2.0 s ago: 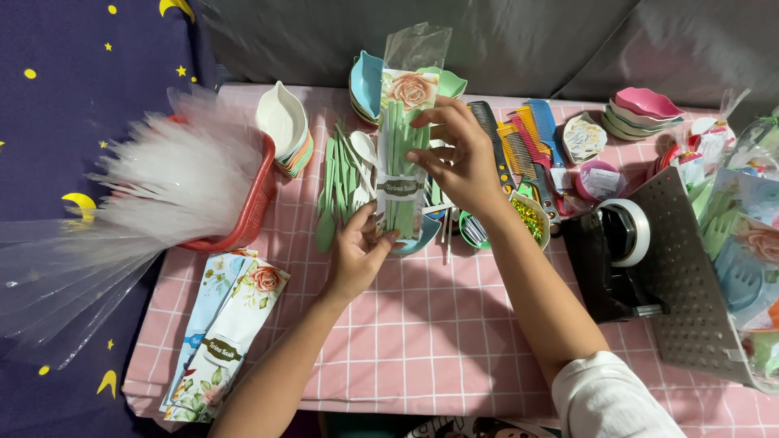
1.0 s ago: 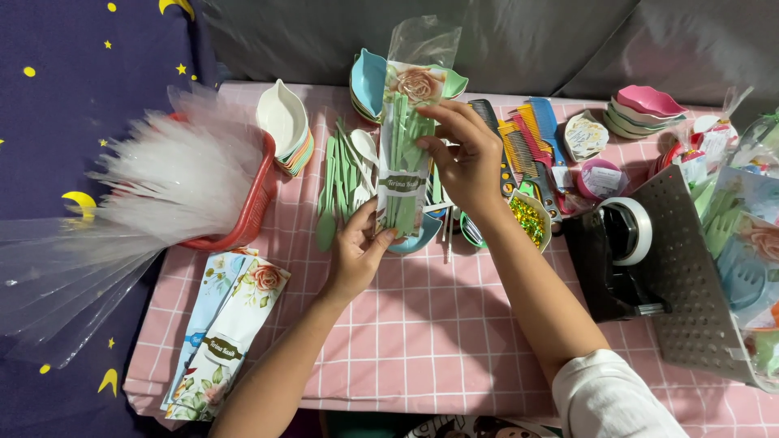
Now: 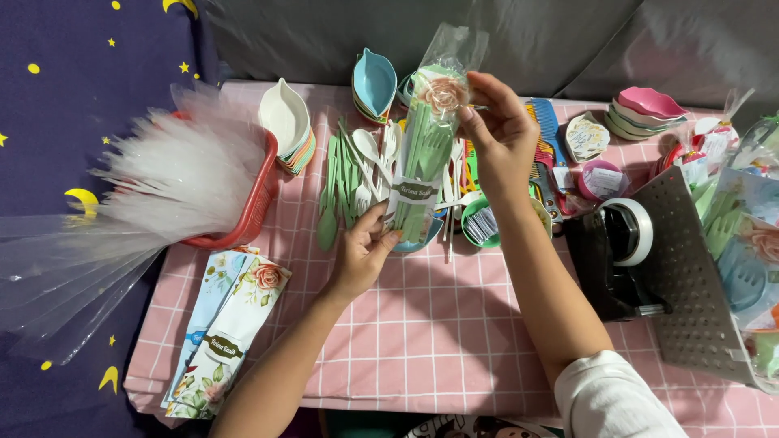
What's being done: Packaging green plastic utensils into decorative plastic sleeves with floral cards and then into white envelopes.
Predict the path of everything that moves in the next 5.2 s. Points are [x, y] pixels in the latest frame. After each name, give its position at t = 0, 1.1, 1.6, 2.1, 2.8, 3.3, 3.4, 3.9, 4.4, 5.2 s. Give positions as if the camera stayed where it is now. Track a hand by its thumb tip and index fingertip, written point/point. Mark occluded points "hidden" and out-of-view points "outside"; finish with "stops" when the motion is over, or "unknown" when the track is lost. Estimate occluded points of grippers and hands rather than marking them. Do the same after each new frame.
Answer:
clear packet of green utensils with rose card: [426, 152] [445, 182] [452, 180] [441, 187] [434, 193] [435, 168] [435, 171] [437, 203] [455, 267] [501, 280]
left hand: [398, 235]/[392, 204] [426, 175]/[407, 136] [437, 112]/[432, 116] [409, 116]/[406, 95] [410, 120]/[403, 111] [427, 132]/[408, 101] [424, 130]/[406, 101] [415, 124]/[394, 102] [444, 220]/[458, 226] [475, 274]/[457, 229]
right hand: [460, 108]/[472, 78] [455, 115]/[459, 118] [469, 119]/[466, 122] [467, 118]/[480, 76] [457, 148]/[456, 111] [452, 142]/[459, 116] [459, 134]/[462, 121] [463, 134]/[459, 137] [480, 214]/[477, 215] [506, 233]/[511, 235]

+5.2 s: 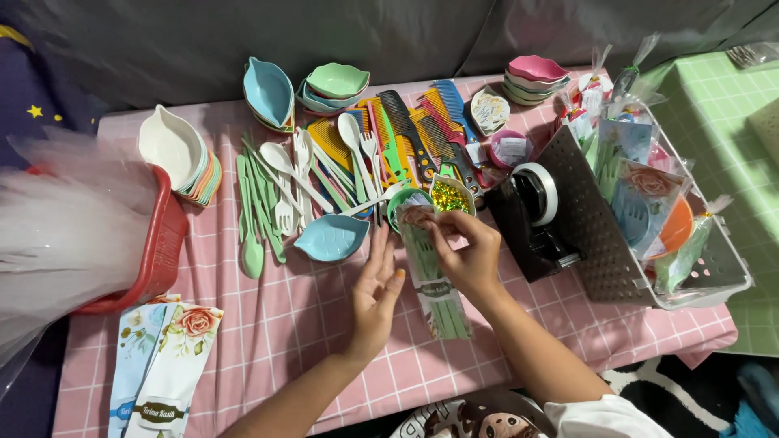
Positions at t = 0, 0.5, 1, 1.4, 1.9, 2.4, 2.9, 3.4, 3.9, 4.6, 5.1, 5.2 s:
clear packet of green utensils with rose card: [431, 270] [401, 280] [420, 295] stops
left hand: [402, 271]/[378, 230] [363, 250]/[373, 249] [395, 268]/[395, 259] [393, 264]/[393, 250] [399, 268]/[394, 264] [398, 268]/[398, 256] [396, 268]/[395, 251] stops
right hand: [426, 223]/[431, 224] [380, 288]/[378, 249] [454, 286]/[453, 269] [576, 255]/[585, 235] [567, 249]/[584, 227] [573, 243]/[584, 230] [574, 258]/[582, 228] [579, 263]/[580, 242] [575, 264]/[574, 249] [573, 262]/[570, 256] stops

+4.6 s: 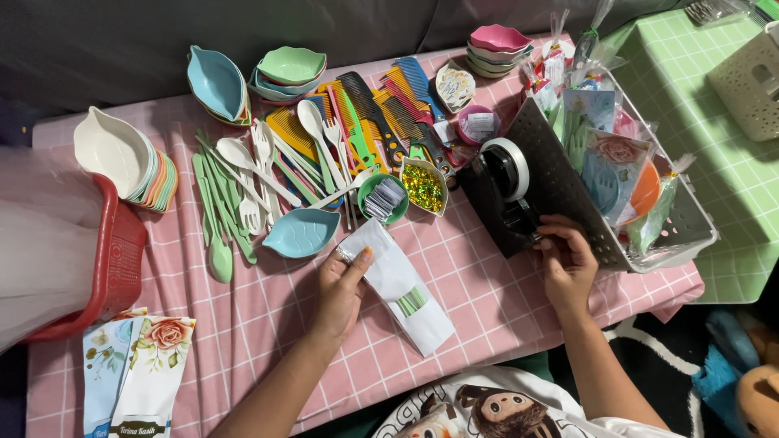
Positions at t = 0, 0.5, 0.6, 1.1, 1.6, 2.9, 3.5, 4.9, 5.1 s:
clear packet of green utensils with rose card: [398, 286] [398, 287] [398, 286] [398, 288] [398, 290] [389, 289] [392, 294] [419, 283] [435, 283]
left hand: [370, 254]/[367, 237] [372, 251]/[368, 236] [371, 251]/[368, 237] [372, 250]/[369, 236] [371, 250]/[370, 238] [375, 251]/[366, 230] [375, 263]/[368, 238] [378, 263]/[369, 255] [384, 269]/[383, 263]
right hand: [546, 234]/[543, 228] [545, 240]/[541, 232] [544, 240]/[541, 232] [544, 242]/[548, 223] [537, 262]/[578, 232] [395, 256]/[369, 187] [380, 256]/[355, 194] [431, 280]/[419, 252] [449, 277]/[431, 255]

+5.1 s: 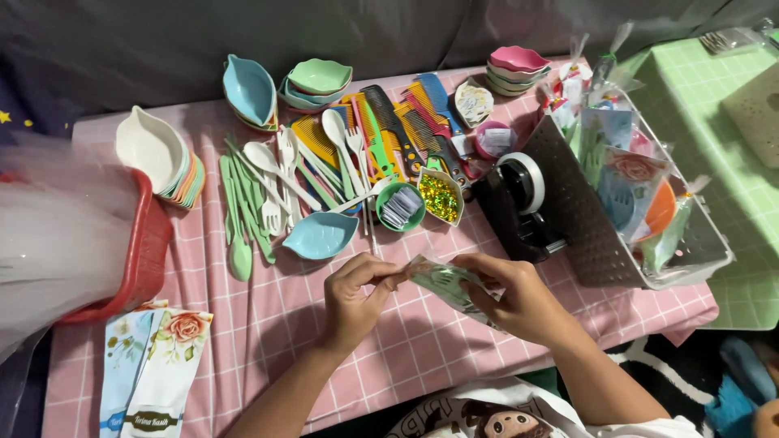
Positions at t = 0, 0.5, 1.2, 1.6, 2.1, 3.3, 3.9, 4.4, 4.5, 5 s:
clear packet of green utensils with rose card: [453, 290] [464, 240] [386, 287] [371, 291] [368, 298] [390, 267] [379, 254] [375, 255] [375, 258] [512, 238]
left hand: [403, 274]/[403, 268] [411, 283]/[413, 254] [367, 260]/[382, 262] [352, 251]/[368, 268] [348, 249]/[354, 244] [368, 207]/[381, 190] [351, 202]/[347, 187] [345, 206]/[339, 192] [341, 207]/[339, 188] [380, 280]/[379, 243]
right hand: [466, 285]/[450, 262] [490, 257]/[483, 243] [386, 210]/[380, 185] [365, 239]/[361, 234] [368, 236]/[365, 220] [416, 217]/[398, 216] [402, 234]/[381, 238] [398, 222]/[379, 212] [364, 252]/[366, 212] [520, 250]/[538, 203]

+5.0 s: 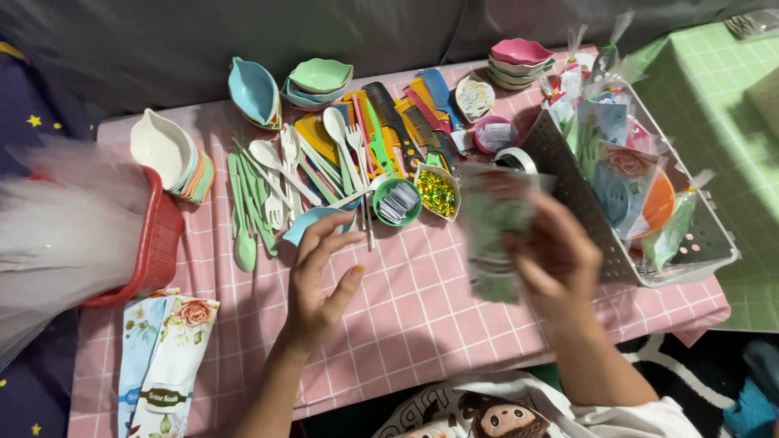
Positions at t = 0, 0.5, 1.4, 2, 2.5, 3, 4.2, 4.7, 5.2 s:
clear packet of green utensils with rose card: [499, 231] [756, 114] [656, 86] hidden hidden hidden hidden hidden hidden
rose floral card: [170, 377] [170, 377] [170, 377] [170, 377] [170, 377] [170, 377] [370, 293] [363, 299] [369, 293]
left hand: [362, 270]/[363, 236] [289, 328]/[295, 316] [289, 331]/[291, 317] [306, 340]/[288, 309] [274, 368]/[251, 336] [192, 400]/[139, 386] [346, 341]/[307, 303] [161, 348]/[106, 350] [64, 378]/outside
right hand: [507, 244]/[525, 196] outside [652, 116]/[671, 83] [456, 310]/[439, 301] [354, 309]/[337, 294] [359, 308]/[336, 293] [381, 272]/[373, 274] [355, 274]/[369, 297] [378, 273]/[373, 276]

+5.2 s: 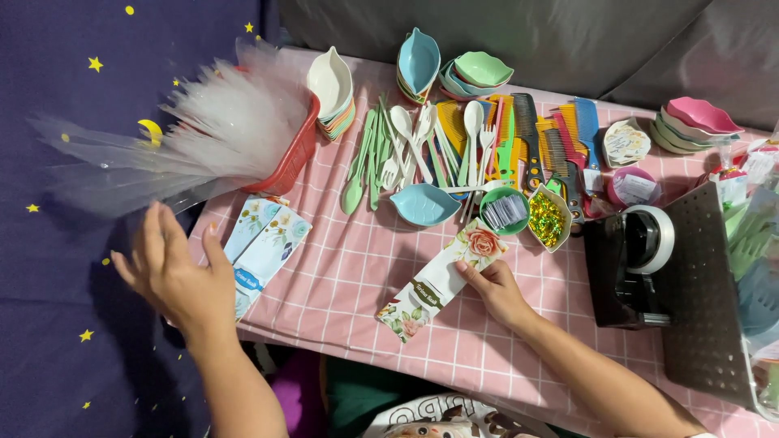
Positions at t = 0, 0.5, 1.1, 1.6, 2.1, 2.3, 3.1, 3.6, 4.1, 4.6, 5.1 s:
rose floral card: [441, 281] [468, 265] [548, 255] [519, 270] [506, 268] [499, 275] [499, 286] [542, 263] [541, 257] [563, 249] [543, 263]
empty clear plastic sleeve: hidden [328, 268] [487, 254] [486, 257] [477, 247] [471, 250] [447, 229] [446, 220] [476, 223] [462, 199] [489, 248]
left hand: [209, 226]/[165, 206] [262, 308]/[273, 289] [469, 197]/[473, 216] [483, 220]/[482, 231] [468, 212]/[442, 163] [459, 202]/[441, 162] [418, 171]/[408, 155] [346, 153]/[400, 139] [451, 264]/[493, 213] [474, 213]/[492, 198] [471, 227]/[508, 221]
right hand: [460, 266]/[452, 267] [490, 250]/[481, 243] [562, 216]/[545, 231] [525, 237]/[512, 259] [509, 243]/[503, 268] [501, 251]/[500, 278] [490, 262]/[502, 291] [542, 236]/[546, 267] [540, 231]/[535, 256] [580, 221]/[561, 230] [562, 227]/[523, 222]

